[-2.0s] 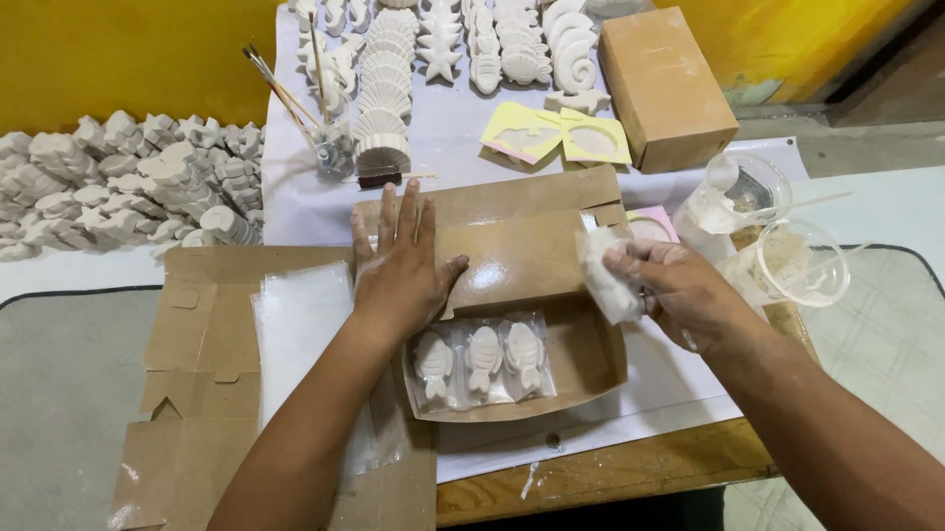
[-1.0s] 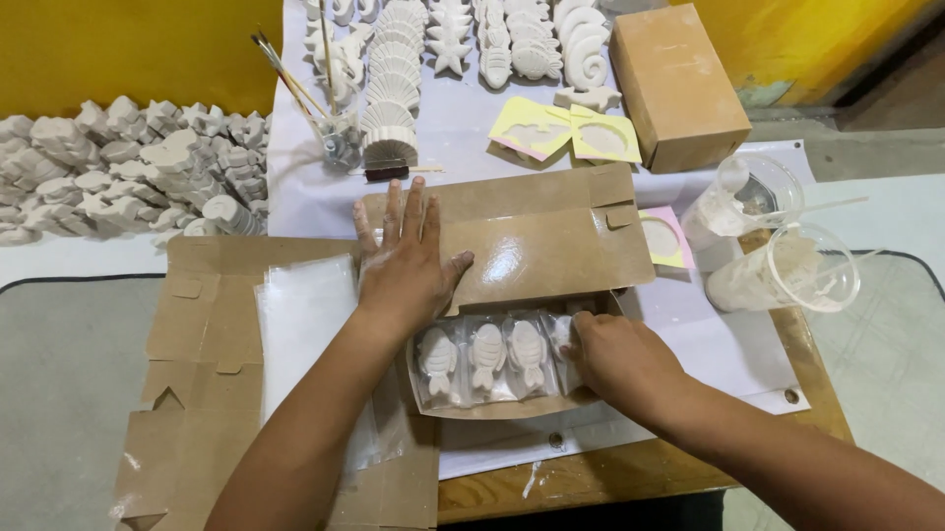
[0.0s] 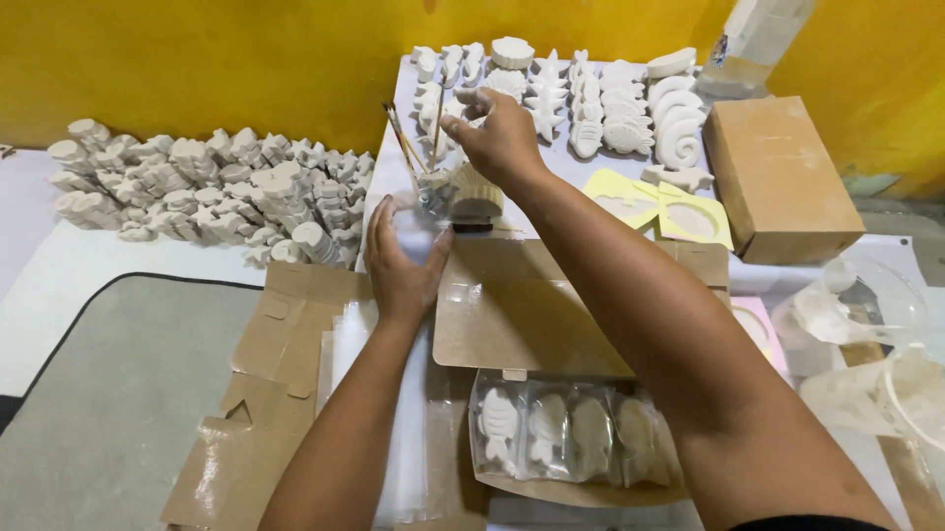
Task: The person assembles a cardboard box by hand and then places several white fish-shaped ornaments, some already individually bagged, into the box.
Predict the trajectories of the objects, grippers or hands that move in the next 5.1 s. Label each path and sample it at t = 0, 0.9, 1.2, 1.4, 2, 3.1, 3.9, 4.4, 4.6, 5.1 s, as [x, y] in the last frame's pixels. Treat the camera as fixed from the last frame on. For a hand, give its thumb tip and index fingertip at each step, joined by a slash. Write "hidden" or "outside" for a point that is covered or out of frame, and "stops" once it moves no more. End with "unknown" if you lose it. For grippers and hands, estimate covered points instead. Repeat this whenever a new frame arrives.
small strip of paint pots: hidden hidden hidden hidden hidden [437, 147] [680, 423] [676, 413] stops
small wooden-handled paintbrush: hidden [426, 175] [419, 176] [417, 170] [416, 170] [421, 121] [672, 402] [637, 354] [586, 399] hidden
left hand: [446, 232]/[395, 201] [452, 245]/[407, 201] [452, 245]/[408, 201] [453, 242]/[407, 200] [453, 242]/[418, 195] [453, 244]/[414, 197] [451, 244]/[409, 204] [449, 244]/[407, 205] [450, 245]/[406, 205] [433, 237]/[409, 222]
right hand: [441, 117]/[459, 99] [458, 204]/[439, 187] [441, 201]/[430, 180] [438, 192]/[428, 174] [441, 202]/[435, 177] [423, 168]/[434, 157] [702, 424]/[690, 407] [664, 381]/[641, 369] [585, 412]/[584, 407] [600, 410]/[591, 408]

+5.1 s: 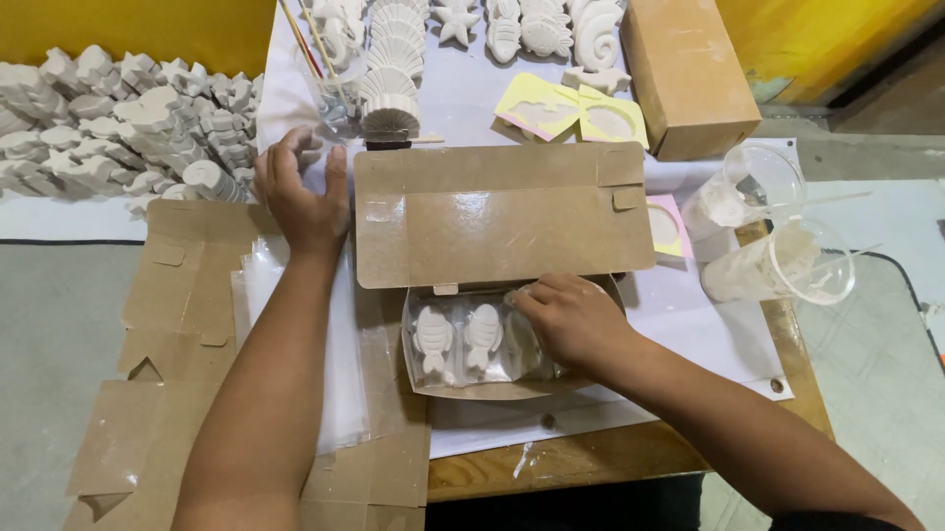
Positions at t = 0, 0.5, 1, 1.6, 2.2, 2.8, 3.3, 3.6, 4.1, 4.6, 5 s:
brown cardboard box with hinged lid: [506, 277] [509, 270] [509, 265] [519, 255] [509, 261] [506, 273] stops
left hand: [339, 146]/[309, 132] [391, 177]/[370, 211] [391, 201]/[375, 184] [546, 171]/[529, 124] [700, 178]/[683, 180] [667, 247]/[637, 254] [650, 250]/[637, 283] [673, 234]/[637, 255] [674, 240]/[667, 244] [669, 241]/[660, 239] [668, 235]/[662, 238]
right hand: [529, 308]/[521, 308] [636, 230]/[661, 206] [639, 216]/[648, 212] [661, 205]/[657, 212] [671, 211]/[662, 220] [678, 200]/[667, 201] [682, 200]/[670, 206] [685, 210]/[669, 220] [684, 222]/[670, 228] [673, 225]/[664, 232] [663, 228]/[661, 226]

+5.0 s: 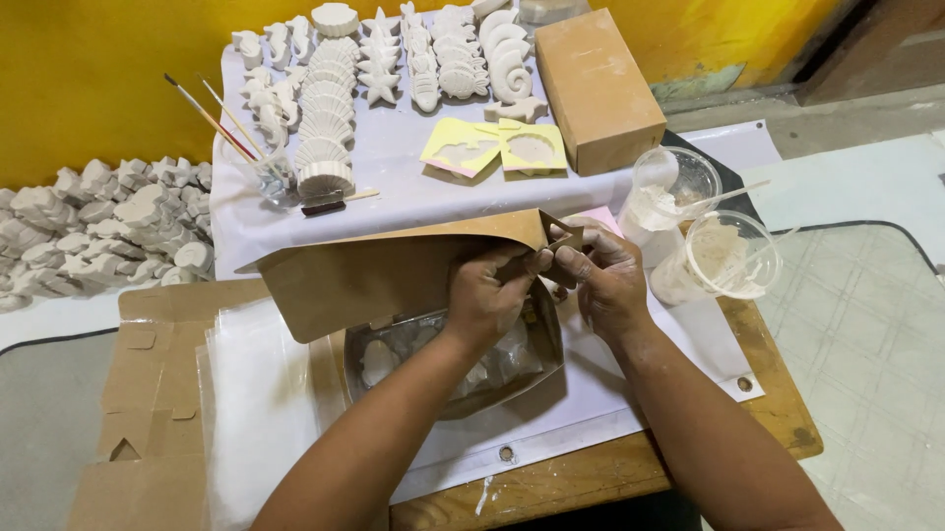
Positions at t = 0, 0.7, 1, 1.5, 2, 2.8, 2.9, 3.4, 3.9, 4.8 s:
left hand: [553, 257]/[552, 260] [552, 253]/[554, 253] [562, 259]/[563, 249] [550, 262]/[542, 253] [537, 265]/[529, 258] [545, 263]/[527, 275] [549, 266]/[529, 275] [539, 260]/[529, 262] [539, 254]/[530, 249] [550, 246]/[543, 263]
right hand: [555, 249]/[556, 246] [548, 252]/[558, 241] [552, 249]/[562, 238] [557, 244]/[563, 237] [545, 247]/[558, 236] [547, 250]/[558, 246] [548, 250]/[560, 244] [550, 243]/[564, 236] [554, 239]/[567, 229] [557, 236]/[566, 227]

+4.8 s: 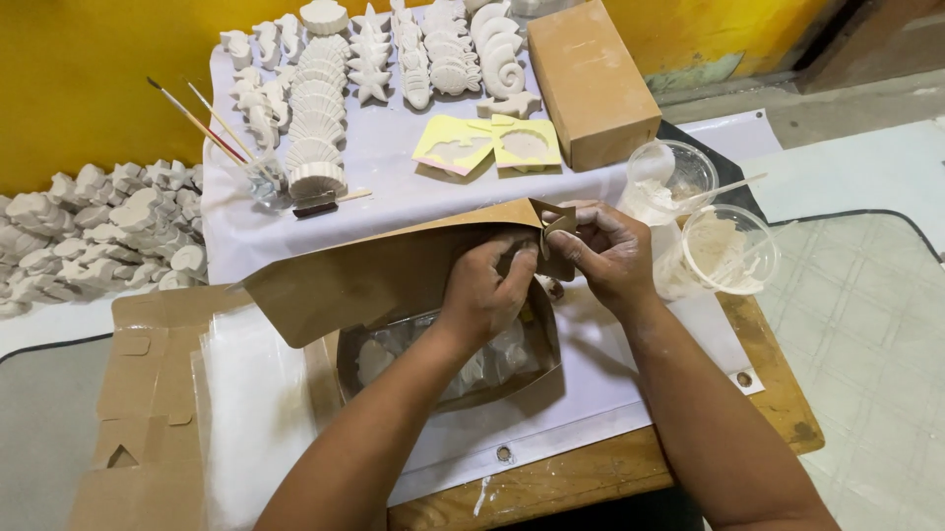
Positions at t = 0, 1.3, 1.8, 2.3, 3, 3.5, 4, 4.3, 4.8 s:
left hand: [544, 245]/[538, 262] [533, 231]/[524, 240] [531, 233]/[523, 243] [537, 231]/[530, 240] [540, 234]/[535, 241] [539, 235]/[535, 245] [544, 226]/[541, 241] [545, 234]/[538, 243] [541, 249]/[532, 243]
right hand: [553, 234]/[562, 225] [542, 240]/[554, 233] [542, 236]/[555, 224] [538, 239]/[548, 228] [554, 218]/[551, 229] [545, 218]/[547, 227] [558, 220]/[558, 222] [547, 230]/[549, 231] [534, 243]/[546, 232]

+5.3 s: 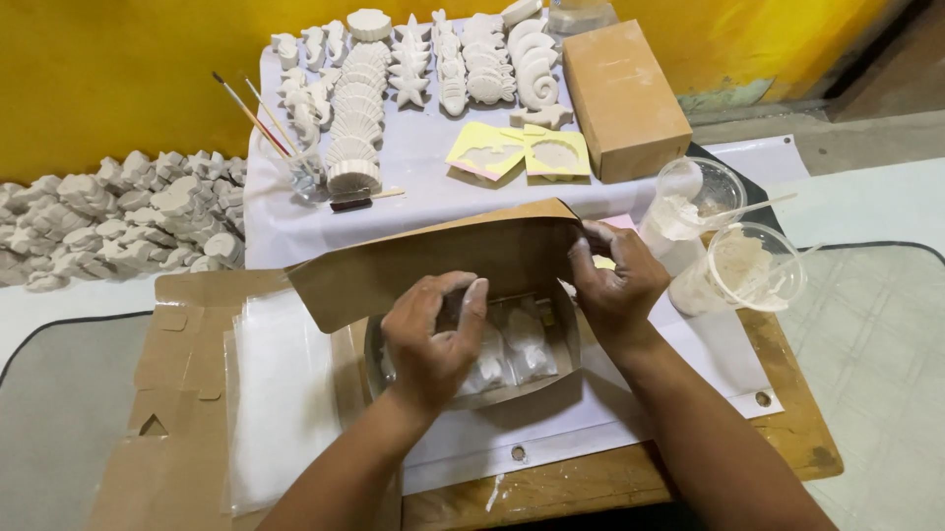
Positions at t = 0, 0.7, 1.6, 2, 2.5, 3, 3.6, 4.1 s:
brown cardboard box with hinged lid: [458, 302] [432, 324] [409, 331] [410, 327] [422, 329] [425, 331] [440, 331] [440, 332]
left hand: [485, 284]/[476, 282] [331, 274]/[291, 255] [296, 272]/[318, 274] [300, 285]/[305, 287] [291, 305]/[307, 308] [293, 301]/[311, 304] [304, 294]/[317, 293] [308, 293]/[318, 293]
right hand: [587, 232]/[586, 227] [451, 259]/[481, 209] [324, 255]/[308, 260] [326, 292]/[309, 291] [353, 303]/[370, 301] [349, 296]/[353, 294] [344, 306]/[345, 299] [335, 308]/[339, 299]

